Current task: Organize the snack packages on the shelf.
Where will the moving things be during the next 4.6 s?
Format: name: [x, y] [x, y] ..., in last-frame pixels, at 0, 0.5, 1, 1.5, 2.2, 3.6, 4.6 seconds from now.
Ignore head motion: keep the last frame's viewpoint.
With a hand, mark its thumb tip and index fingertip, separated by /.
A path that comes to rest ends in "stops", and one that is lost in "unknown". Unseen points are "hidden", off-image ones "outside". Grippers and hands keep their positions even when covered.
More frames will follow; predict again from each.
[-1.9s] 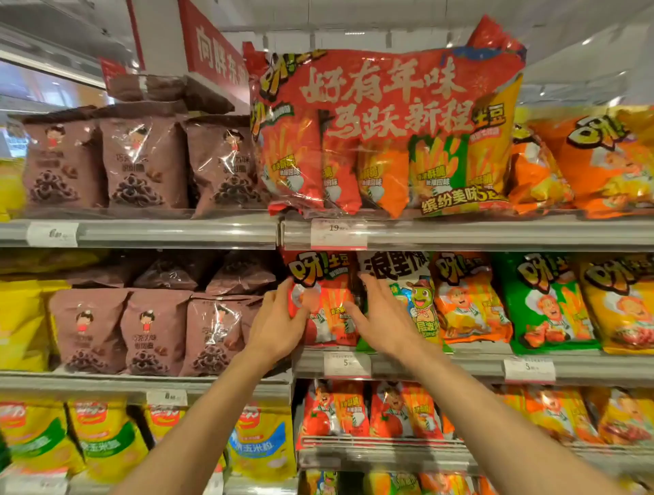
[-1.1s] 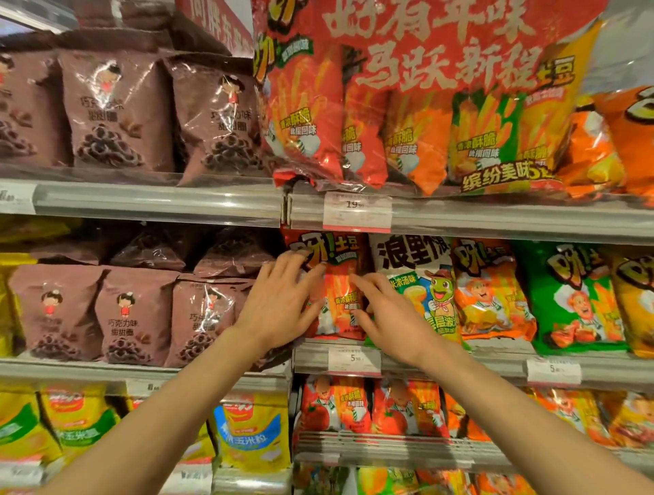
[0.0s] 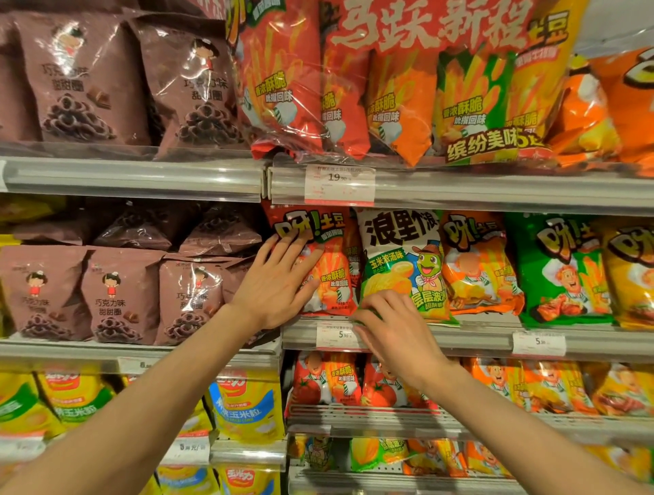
green and white corn chip bag: [404, 265] [404, 265] [399, 264] [394, 263] stops
left hand: [315, 278]/[315, 250] [315, 278]/[313, 250] [341, 334]/[337, 369] [350, 331]/[361, 362] [352, 333]/[362, 369] [533, 347]/[532, 362] [529, 339]/[541, 368]
right hand: [358, 327]/[358, 313] [355, 324]/[359, 316] [400, 286]/[403, 271] [388, 270]/[420, 236] [389, 271]/[419, 241] [622, 363]/[620, 345] [521, 298]/[505, 258]

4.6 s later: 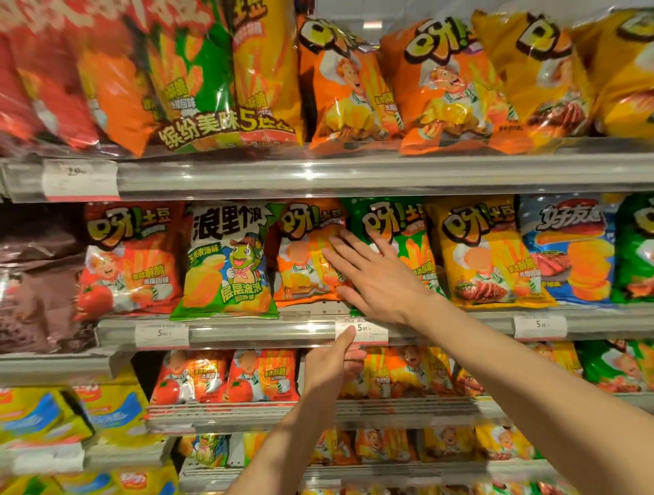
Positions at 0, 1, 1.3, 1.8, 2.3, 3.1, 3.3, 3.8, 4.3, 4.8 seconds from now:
left hand: [351, 326]/[366, 355] [356, 330]/[370, 361] [369, 329]/[381, 360] [368, 328]/[379, 360] [360, 339]/[374, 360] [460, 420]/[434, 387] [524, 401]/[494, 376] [532, 339]/[525, 355] [526, 314]/[531, 331] [530, 314]/[539, 330]
right hand: [338, 286]/[330, 246] [405, 277]/[415, 228] [397, 294]/[418, 235] [393, 293]/[425, 242] [403, 330]/[431, 280] [543, 424]/[538, 389] [610, 410]/[593, 374] [613, 352]/[613, 326] [569, 343]/[554, 314] [543, 292]/[523, 262]

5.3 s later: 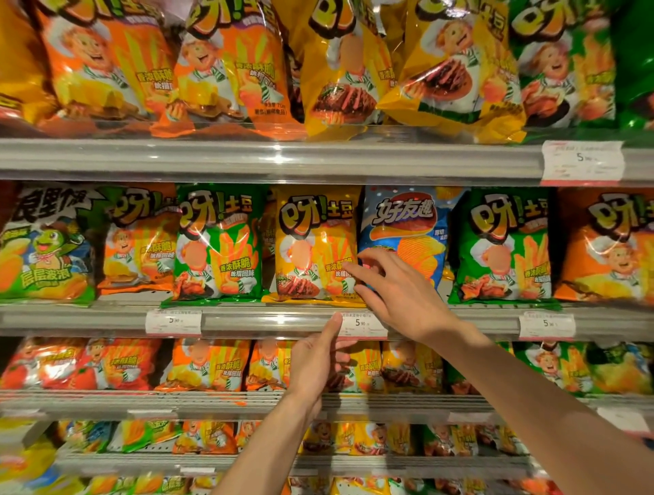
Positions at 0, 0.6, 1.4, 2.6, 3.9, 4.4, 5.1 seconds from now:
blue ridged chip bag: [407, 237] [401, 244] [401, 243] [392, 242] stops
left hand: [340, 314]/[353, 333] [359, 321]/[370, 335] [356, 322]/[368, 336] [527, 408]/[483, 377] [538, 321]/[543, 334] [536, 321]/[542, 335] [551, 326]/[561, 341]
right hand: [359, 287]/[350, 261] [405, 274]/[428, 228] [412, 279]/[439, 232] [598, 423]/[587, 388] [558, 278]/[552, 237] [534, 277]/[532, 229] [626, 271]/[634, 237]

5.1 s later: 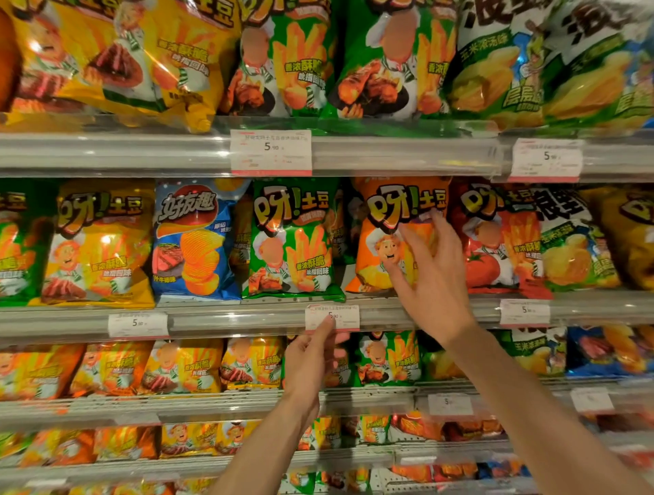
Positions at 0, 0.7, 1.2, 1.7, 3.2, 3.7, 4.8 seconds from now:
orange potato stick bag: [401, 237] [383, 237] stops
red tomato potato stick bag: [499, 238] [499, 238] [499, 238] [499, 238] [499, 238] [499, 238] [484, 239]
left hand: [331, 318]/[347, 332] [337, 317]/[352, 333] [335, 316]/[353, 337] [333, 381]/[330, 367] [520, 310]/[518, 322] [516, 305]/[526, 324] [517, 306]/[524, 323]
right hand: [392, 261]/[403, 227] [382, 278]/[402, 229] [382, 288]/[416, 239] [397, 402]/[422, 357] [557, 329]/[550, 299] [564, 280]/[557, 251] [510, 261]/[512, 212]

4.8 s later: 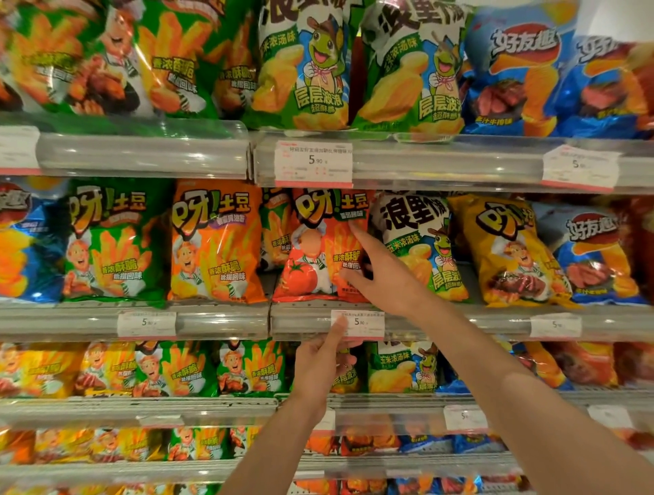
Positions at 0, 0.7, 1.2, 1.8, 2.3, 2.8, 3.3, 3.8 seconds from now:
green and white corn chip bag: [421, 243] [407, 248] [403, 248] [409, 248] stops
left hand: [344, 318]/[357, 336] [354, 323]/[361, 330] [354, 323]/[362, 336] [349, 349]/[352, 358] [407, 435]/[395, 407] [555, 414]/[539, 394] [547, 326]/[544, 337] [550, 323]/[550, 338]
right hand: [342, 270]/[351, 219] [403, 280]/[411, 247] [401, 279]/[408, 249] [409, 355]/[433, 317] [480, 445]/[468, 404] [619, 422]/[593, 393] [610, 334]/[608, 315] [583, 313]/[585, 306]

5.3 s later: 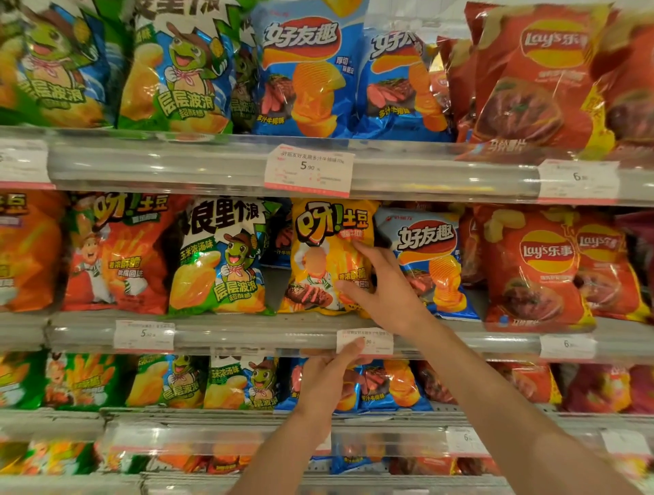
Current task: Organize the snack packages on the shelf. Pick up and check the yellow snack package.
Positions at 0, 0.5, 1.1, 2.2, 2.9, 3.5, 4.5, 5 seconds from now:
yellow potato stick bag: [328, 256] [332, 259] [332, 259] [332, 259] [326, 254] [330, 250] [325, 339] [30, 458]
blue ridged chip bag: [427, 262] [420, 263] [407, 254] stops
left hand: [362, 342]/[366, 355] [362, 342]/[366, 351] [371, 340]/[375, 344] [345, 396]/[339, 376] [319, 288]/[304, 254] [317, 267]/[301, 232] [307, 378]/[281, 325] outside/[1, 427]
right hand: [340, 282]/[355, 239] [420, 278]/[436, 247] [405, 293]/[431, 248] [424, 410]/[450, 366] [380, 301]/[397, 273] [346, 275]/[365, 258] [359, 376]/[364, 342] [113, 494]/[167, 422]

